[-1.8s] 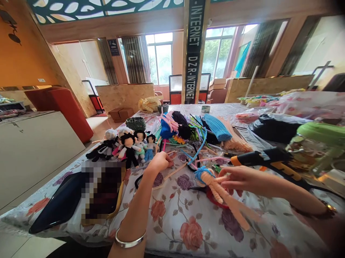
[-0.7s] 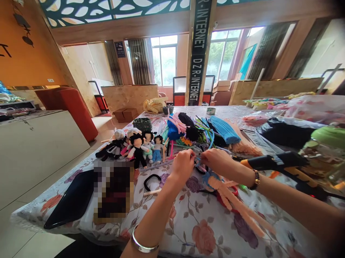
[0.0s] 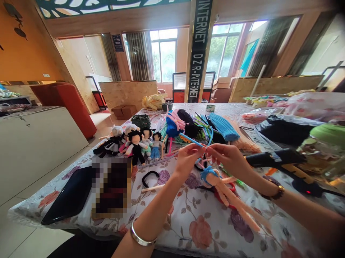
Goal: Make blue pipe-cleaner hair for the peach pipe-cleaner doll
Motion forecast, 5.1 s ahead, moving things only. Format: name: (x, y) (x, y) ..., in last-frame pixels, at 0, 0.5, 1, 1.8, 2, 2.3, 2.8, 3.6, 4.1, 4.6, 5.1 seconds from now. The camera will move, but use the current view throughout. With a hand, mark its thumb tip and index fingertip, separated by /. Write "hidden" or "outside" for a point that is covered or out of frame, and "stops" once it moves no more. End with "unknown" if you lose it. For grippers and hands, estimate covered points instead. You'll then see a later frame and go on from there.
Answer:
short blue pipe cleaner: (193, 141) (201, 145) (206, 152) (213, 151) (212, 154) (215, 149) (216, 152) (214, 154) (210, 151) (208, 151) (207, 152)
left hand: (208, 148)/(206, 150) (214, 154)/(209, 154) (219, 161)/(212, 161) (222, 164)/(218, 163) (223, 164)/(220, 162) (224, 162)/(219, 162) (223, 163)/(220, 164) (222, 162)/(216, 165) (217, 157)/(213, 158) (225, 169)/(218, 162) (224, 168)/(218, 161)
right hand: (207, 149)/(206, 155) (213, 160)/(212, 162) (221, 166)/(221, 169) (221, 168)/(220, 166) (221, 165)/(221, 163) (218, 169)/(218, 168) (223, 169)/(223, 173) (227, 170)/(227, 176) (224, 168)/(222, 169) stops

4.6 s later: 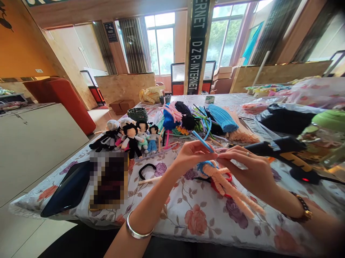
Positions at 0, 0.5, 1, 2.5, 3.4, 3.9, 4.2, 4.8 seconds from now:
peach pipe-cleaner doll with blue hair: (221, 182) (221, 182) (221, 182) (221, 172) (224, 175) stops
short blue pipe cleaner: (203, 142) (202, 143) (189, 137) (191, 147) (195, 150) stops
left hand: (220, 159)/(213, 153) (219, 158)/(214, 152) (205, 142)/(201, 140) (212, 149)/(209, 146) (215, 154)/(216, 153) (211, 148)/(213, 149) stops
right hand: (220, 159)/(218, 160) (220, 158)/(218, 158) (212, 159)/(210, 151) (214, 159)/(214, 147) (220, 151)/(214, 150) (221, 151)/(216, 149) (223, 150)/(217, 148) (224, 151)/(220, 147)

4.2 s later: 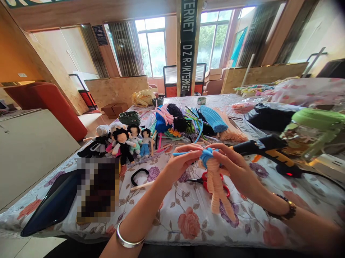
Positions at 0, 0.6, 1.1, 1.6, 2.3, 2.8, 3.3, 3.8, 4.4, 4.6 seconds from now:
peach pipe-cleaner doll with blue hair: (215, 176) (215, 175) (214, 166) (202, 172) (200, 174) (202, 178) (202, 178) (201, 174) (199, 174) (199, 172)
short blue pipe cleaner: (185, 153) (186, 154) (201, 139) (198, 144) (203, 148) (202, 148) (201, 148) (210, 136) (215, 134) (218, 133)
left hand: (200, 153)/(201, 152) (202, 152)/(202, 151) (211, 155)/(214, 145) (213, 156)/(216, 147) (216, 164)/(208, 167) (219, 170)/(201, 170) (220, 170)/(205, 173) (217, 163)/(217, 158) (217, 164)/(218, 158) (215, 161)/(216, 153)
right hand: (212, 152)/(206, 150) (212, 153)/(209, 149) (220, 145)/(218, 141) (213, 151)/(214, 150) (213, 146)/(210, 151) unknown

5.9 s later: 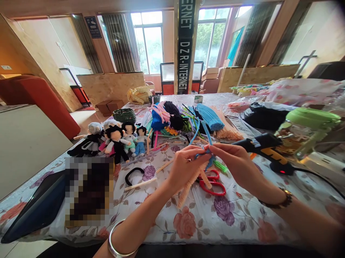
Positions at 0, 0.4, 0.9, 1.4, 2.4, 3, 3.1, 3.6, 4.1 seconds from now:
peach pipe-cleaner doll with blue hair: (194, 173) (188, 167) (189, 169) (188, 167) (187, 167) (188, 166) (188, 166) (189, 166) (192, 168)
short blue pipe cleaner: (208, 135) (200, 136) (197, 142) (195, 141) (195, 142) (194, 141) (194, 141) (196, 139) (198, 134)
left hand: (210, 155)/(212, 154) (203, 151)/(198, 137) (201, 151)/(203, 144) (198, 150)/(201, 144) (197, 148)/(199, 143) (197, 149)/(200, 144) (197, 149)/(201, 144) (202, 152)/(200, 139) (209, 157)/(203, 134)
right hand: (210, 148)/(205, 148) (211, 147)/(208, 153) (206, 152)/(202, 158) (203, 156)/(204, 157) (204, 155)/(203, 155) (204, 158)/(202, 157) (202, 158)/(201, 157) (207, 153)/(205, 155) (209, 150)/(207, 150)

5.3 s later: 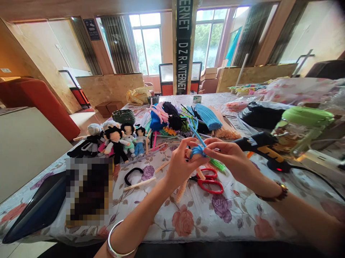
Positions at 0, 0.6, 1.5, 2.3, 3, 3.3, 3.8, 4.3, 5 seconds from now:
short blue pipe cleaner: (197, 135) (194, 141) (191, 143) (197, 148) (196, 146) (202, 148) (202, 137) (198, 136) (190, 140)
left hand: (207, 160)/(198, 143) (206, 160)/(197, 153) (207, 160)/(193, 156) (210, 166)/(194, 158) (210, 163)/(194, 155) (210, 166)/(194, 154) (210, 164)/(194, 153) (210, 163)/(196, 155) (201, 153)/(186, 145)
right hand: (205, 151)/(205, 155) (204, 153)/(204, 155) (202, 154)/(197, 152) (204, 156)/(196, 145) (203, 153)/(199, 150) (205, 151)/(199, 145) (206, 150)/(200, 142) (204, 152)/(197, 145) unknown

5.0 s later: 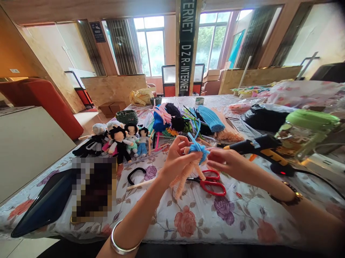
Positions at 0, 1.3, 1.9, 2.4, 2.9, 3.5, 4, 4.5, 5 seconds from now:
peach pipe-cleaner doll with blue hair: (189, 166) (187, 164) (185, 165) (179, 165) (179, 166) (179, 165) (179, 165) (177, 162) (177, 163)
red-handled scissors: (206, 182) (215, 163) (221, 152) (220, 160) (223, 160) (220, 162) (220, 161) stops
left hand: (204, 154)/(189, 146) (201, 151)/(189, 142) (201, 154)/(192, 143) (196, 154)/(189, 141) (197, 156)/(189, 141) (197, 157)/(190, 142) (196, 157)/(189, 142) stops

